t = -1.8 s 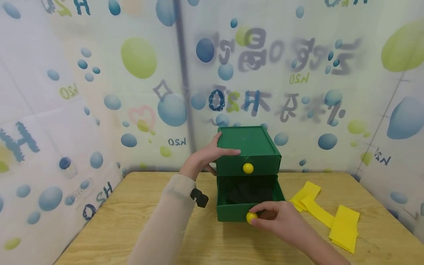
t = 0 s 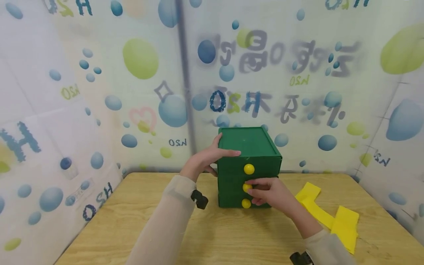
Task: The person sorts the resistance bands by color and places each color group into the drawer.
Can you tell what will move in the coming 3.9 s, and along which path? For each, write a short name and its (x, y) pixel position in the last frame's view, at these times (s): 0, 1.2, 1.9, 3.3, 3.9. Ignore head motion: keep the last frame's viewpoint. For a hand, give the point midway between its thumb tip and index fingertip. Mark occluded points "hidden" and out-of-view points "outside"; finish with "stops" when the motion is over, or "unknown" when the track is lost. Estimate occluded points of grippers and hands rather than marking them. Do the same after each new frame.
green drawer with yellow knob: (245, 201) (245, 201) (247, 215) (251, 225) (251, 225)
right hand: (243, 189) (242, 206) (245, 224) (291, 210) (344, 201)

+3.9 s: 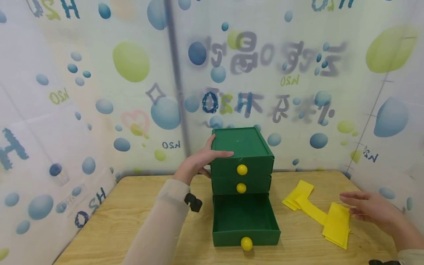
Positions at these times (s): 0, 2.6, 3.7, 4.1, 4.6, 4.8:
yellow resistance band: (337, 225) hidden (310, 207) (266, 213) (255, 219) (253, 219)

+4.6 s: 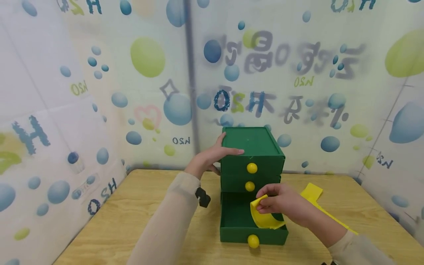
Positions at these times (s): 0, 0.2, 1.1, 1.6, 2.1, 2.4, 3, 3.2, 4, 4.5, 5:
yellow resistance band: (264, 217) (261, 217) (254, 220) (252, 220) (249, 216) stops
right hand: (255, 202) (253, 204) (242, 210) (239, 209) (246, 199) (263, 187) (303, 190) (306, 193) (305, 197) (308, 198) (309, 199)

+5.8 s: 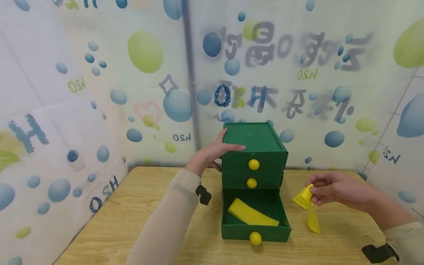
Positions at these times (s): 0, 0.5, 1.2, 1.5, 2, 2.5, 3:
yellow resistance band: (311, 211) (284, 204) (259, 209) (259, 210) (262, 209) stops
right hand: (306, 190) (280, 191) (251, 196) (251, 196) (255, 197) (259, 193) (279, 176)

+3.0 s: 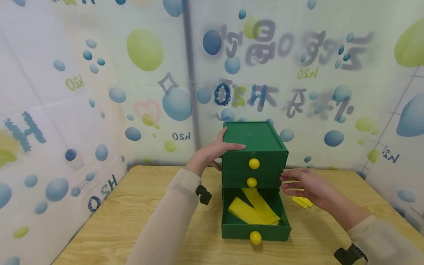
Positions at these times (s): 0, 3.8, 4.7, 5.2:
yellow resistance band: (303, 201) (308, 194) (308, 190) (308, 187)
right hand: (280, 175) (320, 188) unknown

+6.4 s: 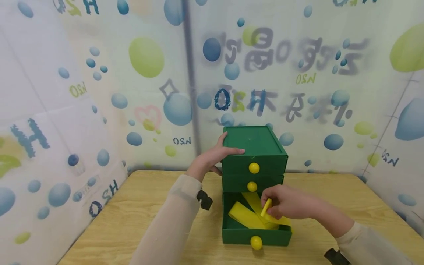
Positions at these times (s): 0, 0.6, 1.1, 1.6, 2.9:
yellow resistance band: (274, 216) (248, 219) (244, 221) (247, 217) (247, 217)
right hand: (263, 214) (243, 225) (237, 223) (240, 222) unknown

